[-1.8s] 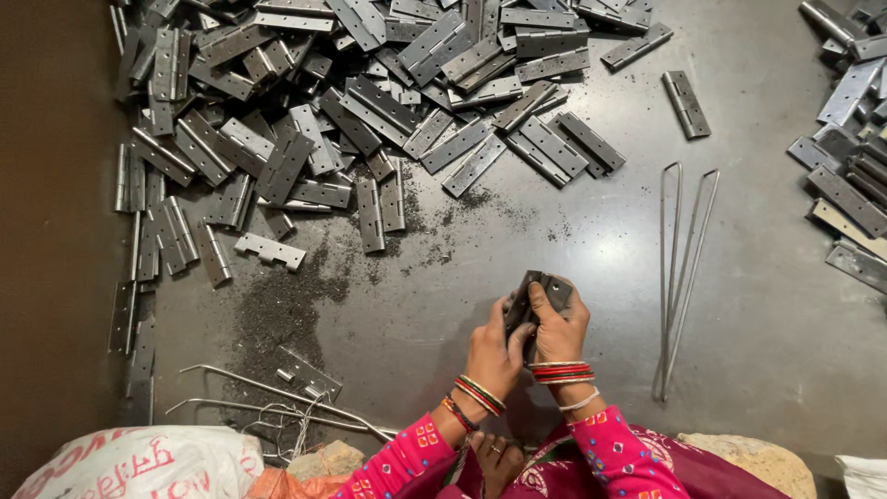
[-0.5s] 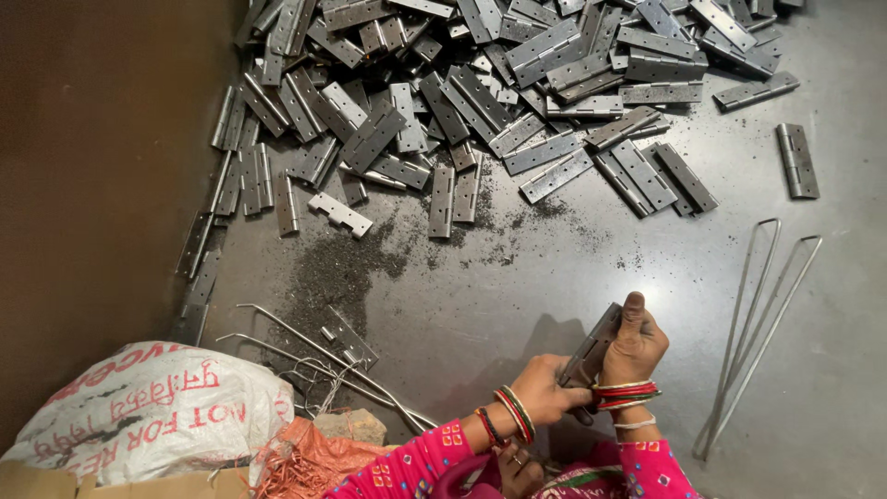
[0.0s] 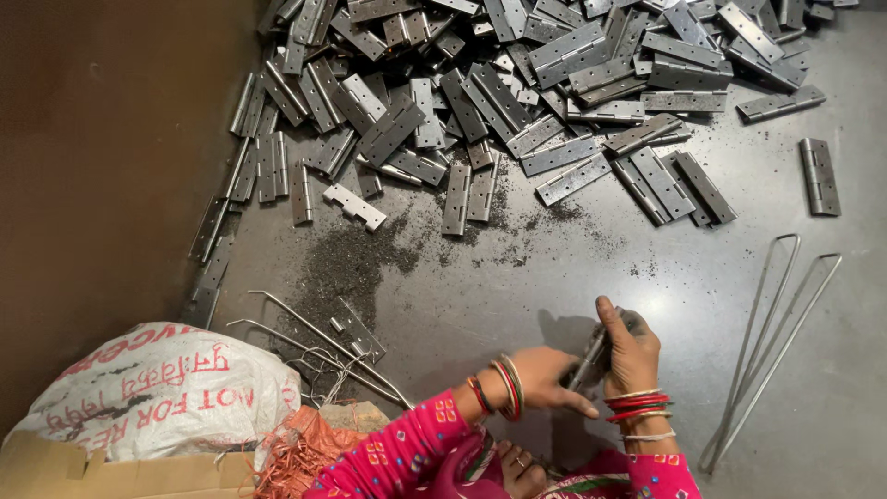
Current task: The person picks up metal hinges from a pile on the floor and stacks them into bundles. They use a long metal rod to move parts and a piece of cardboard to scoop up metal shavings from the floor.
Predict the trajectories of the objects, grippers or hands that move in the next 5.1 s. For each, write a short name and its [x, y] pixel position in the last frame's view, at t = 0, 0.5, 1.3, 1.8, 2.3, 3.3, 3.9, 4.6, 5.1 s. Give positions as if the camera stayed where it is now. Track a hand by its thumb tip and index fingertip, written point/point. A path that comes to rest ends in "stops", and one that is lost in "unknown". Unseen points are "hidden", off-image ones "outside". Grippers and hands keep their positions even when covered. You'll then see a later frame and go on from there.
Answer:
stack of metal hinges: [596, 355] [612, 360] [604, 364] [605, 349] [595, 345] [589, 346] [581, 343] [601, 342] [607, 340]
folded steel hinge: [456, 198] [460, 186] [456, 210] [482, 249] hidden hidden hidden hidden hidden
folded steel hinge: [482, 187] [482, 187] [482, 187] [482, 187] [488, 178] [462, 236] hidden hidden hidden
left hand: [587, 400]/[566, 378] [474, 200]/[446, 186] [455, 214]/[444, 212] [475, 250]/[474, 245] [506, 199]/[480, 184] [461, 243]/[454, 232] [565, 239]/[558, 231] [589, 152]/[587, 156] [564, 174]/[570, 149]
right hand: [611, 305]/[612, 315] [623, 298]/[624, 312] [612, 299]/[617, 311] [654, 312]/[609, 312] [595, 313]/[589, 313] [588, 314]/[584, 316] [581, 316]/[584, 311] [601, 310]/[603, 311] [614, 308]/[609, 311]

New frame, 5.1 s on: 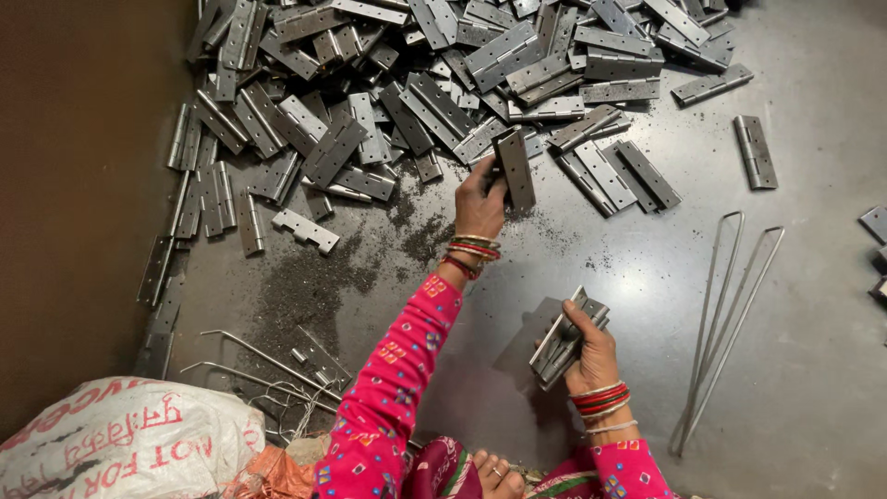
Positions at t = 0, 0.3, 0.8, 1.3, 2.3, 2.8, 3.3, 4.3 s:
folded steel hinge: [532, 144] [532, 144] [516, 144] [480, 168] hidden hidden hidden hidden
folded steel hinge: [583, 128] [583, 128] [583, 128] [583, 128] [594, 120] [613, 133] hidden hidden
folded steel hinge: [604, 175] [604, 175] [604, 175] [604, 175] [604, 175] [604, 175] [604, 175] [643, 209]
left hand: [506, 177]/[509, 152] [548, 241]/[551, 234] [508, 152]/[504, 146] [476, 155]/[463, 130] [599, 146]/[595, 137] [608, 135]/[610, 128] [586, 175]/[577, 158] [619, 219]/[628, 203]

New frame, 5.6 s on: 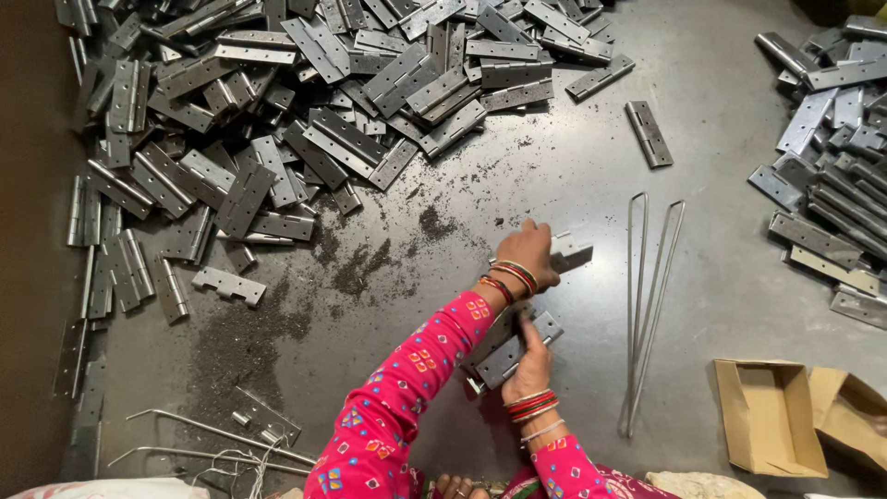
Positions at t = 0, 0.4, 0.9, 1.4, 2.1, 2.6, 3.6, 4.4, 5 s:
stack of metal hinges: [513, 349] [505, 308] [437, 378] [448, 344] [412, 382] [378, 427] [374, 426] [472, 400] [847, 265]
left hand: [552, 277]/[540, 240] [510, 323]/[486, 277] [438, 402]/[425, 326] [433, 382]/[429, 328] [400, 404]/[395, 355] [378, 458]/[340, 374] [368, 437]/[361, 378] [441, 406]/[449, 365] [410, 352]/[437, 340]
right hand: [527, 318]/[518, 313] [529, 305]/[517, 295] [431, 420]/[446, 334] [445, 360]/[450, 338] [413, 393]/[418, 359] [367, 465]/[380, 382] [378, 432]/[380, 378] [497, 388]/[476, 370] outside

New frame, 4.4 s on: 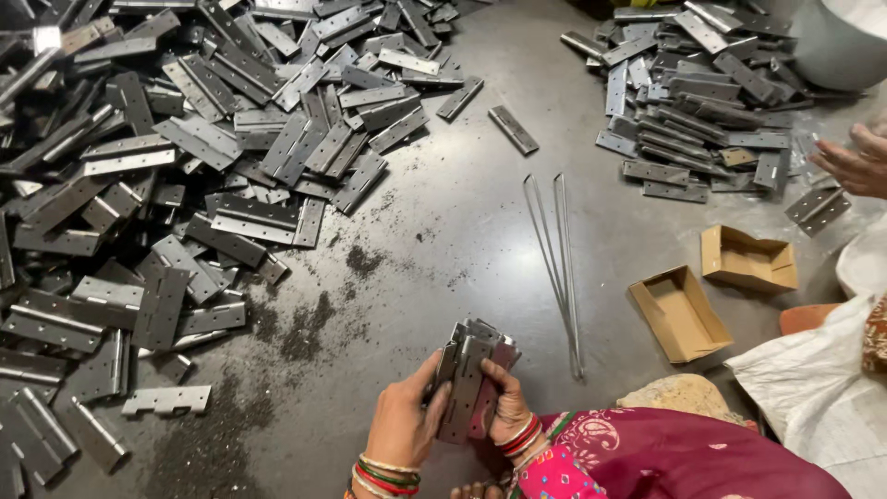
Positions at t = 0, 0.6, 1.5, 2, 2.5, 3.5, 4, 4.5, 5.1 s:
stack of metal hinges: [470, 378] [681, 166] hidden hidden hidden hidden hidden hidden hidden
folded silver hinge: hidden [411, 382] [358, 321] [505, 241] [248, 337] [290, 381] [378, 375] stops
dark notched hinge leaf: outside outside outside outside outside outside outside [235, 483] [313, 427]
left hand: [447, 388]/[440, 352] [402, 360]/[420, 344] [377, 337]/[360, 331] [504, 247]/[492, 241] [269, 327]/[244, 334] [296, 381]/[275, 386] [308, 419]/[287, 428] [233, 464]/[210, 465] [316, 411]/[310, 402]
right hand: [486, 362]/[462, 357] [740, 154]/[712, 140] [563, 376]/[556, 326] [556, 398]/[541, 355] [553, 399]/[545, 360] [520, 378]/[518, 345] unknown

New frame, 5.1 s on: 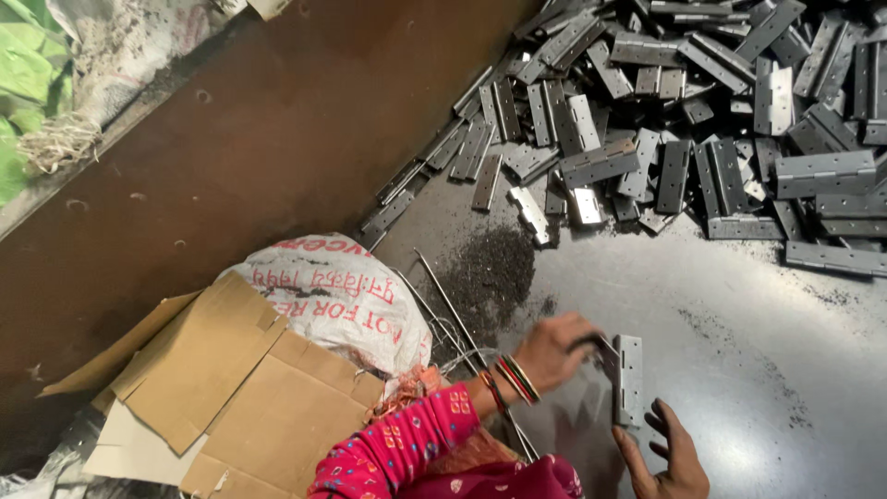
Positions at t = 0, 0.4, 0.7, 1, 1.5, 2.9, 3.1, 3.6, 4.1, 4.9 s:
folded silver hinge: [628, 380] [628, 380] [628, 380] [628, 380] [628, 380] [628, 380] [628, 380] [630, 383] [646, 405] [588, 359]
dark notched hinge leaf: [599, 355] [670, 409] [665, 408] [667, 408] [667, 407] hidden hidden hidden hidden hidden
shiny notched hinge leaf: [529, 215] [529, 215] [530, 208] [534, 218] [585, 312] hidden hidden hidden hidden hidden
left hand: [594, 345]/[596, 335] [564, 256]/[559, 237] [545, 236]/[547, 225] [551, 229]/[549, 217] [567, 274]/[565, 273] [490, 206]/[492, 194] [441, 196]/[442, 187] [514, 263]/[512, 250] [631, 386]/[644, 381] [495, 361]/[497, 360]
right hand: [619, 431]/[649, 404] [653, 437]/[655, 434] [651, 434]/[654, 430] [653, 435]/[654, 432] [653, 435]/[654, 430] [633, 431]/[651, 413] [630, 436]/[647, 421] [627, 438]/[647, 425] [628, 435]/[660, 417] [609, 388]/[616, 376]

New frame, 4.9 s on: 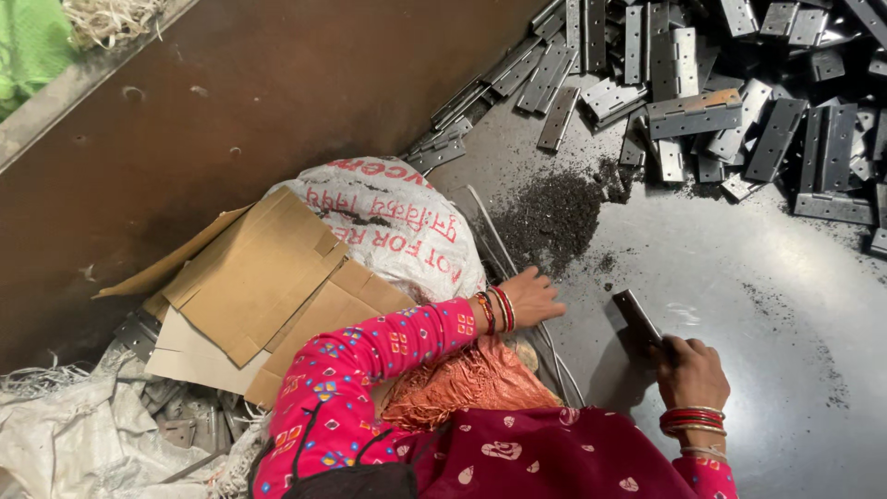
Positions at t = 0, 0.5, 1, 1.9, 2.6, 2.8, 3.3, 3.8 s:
folded silver hinge: [640, 322] [512, 290] [501, 219] [588, 192] [571, 188] [537, 177] [571, 269] [609, 286]
bunch of bent metal rods: [520, 298] [471, 255] [460, 215] [474, 222] [479, 248] [479, 246] [491, 264] [487, 279]
left hand: [547, 312]/[548, 311] [500, 322]/[508, 318] [495, 313]/[502, 308] [502, 307]/[501, 304] [503, 319]/[505, 313] [503, 320]/[507, 313] [512, 325]/[518, 318] [422, 252]/[416, 232]
right hand: [657, 351]/[664, 341] [519, 306]/[526, 299] [509, 241]/[521, 240] [605, 212]/[608, 211] [565, 210]/[577, 212] [539, 193]/[557, 199] [584, 291]/[597, 293] [611, 305]/[628, 308]

